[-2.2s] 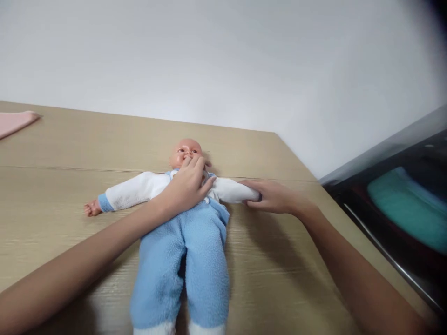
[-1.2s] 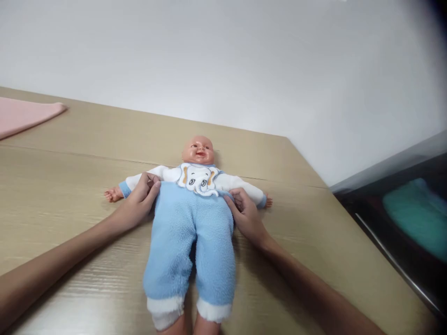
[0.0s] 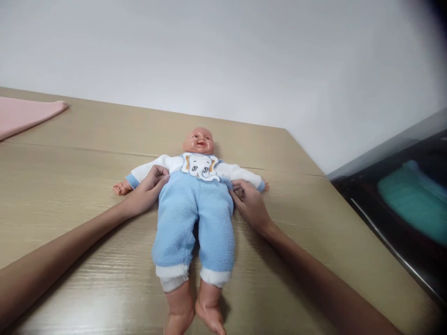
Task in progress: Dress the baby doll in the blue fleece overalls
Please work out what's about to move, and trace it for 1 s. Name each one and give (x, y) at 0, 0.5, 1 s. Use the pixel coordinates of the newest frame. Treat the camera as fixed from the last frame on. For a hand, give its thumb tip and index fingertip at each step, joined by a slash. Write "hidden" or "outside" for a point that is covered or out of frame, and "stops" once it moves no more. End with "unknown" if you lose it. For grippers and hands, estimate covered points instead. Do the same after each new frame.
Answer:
left hand: (169, 176)/(168, 177) (184, 166)/(186, 163) (230, 168)/(230, 159)
right hand: (227, 186)/(228, 189) (253, 191)/(254, 178) (249, 184)/(251, 164)

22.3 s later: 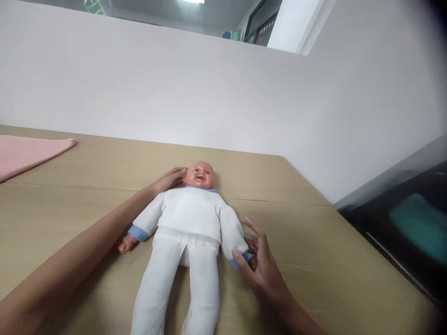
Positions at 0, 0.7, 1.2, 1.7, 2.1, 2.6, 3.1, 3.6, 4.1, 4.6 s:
baby doll in white clothes: (189, 231) (181, 245) stops

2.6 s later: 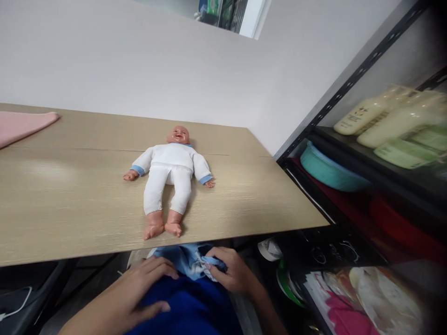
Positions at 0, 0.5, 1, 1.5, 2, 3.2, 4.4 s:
blue fleece overalls: (185, 261) (189, 258) (155, 239) (169, 240) (187, 219) (166, 239) (169, 230)
left hand: (165, 295)/(174, 272) (187, 226)/(190, 216) (142, 187)/(147, 190) (140, 220)/(135, 193) (161, 224)/(164, 198) unknown
right hand: (208, 264)/(204, 263) (185, 215)/(180, 192) (202, 210)/(205, 198) (173, 227)/(175, 224) unknown

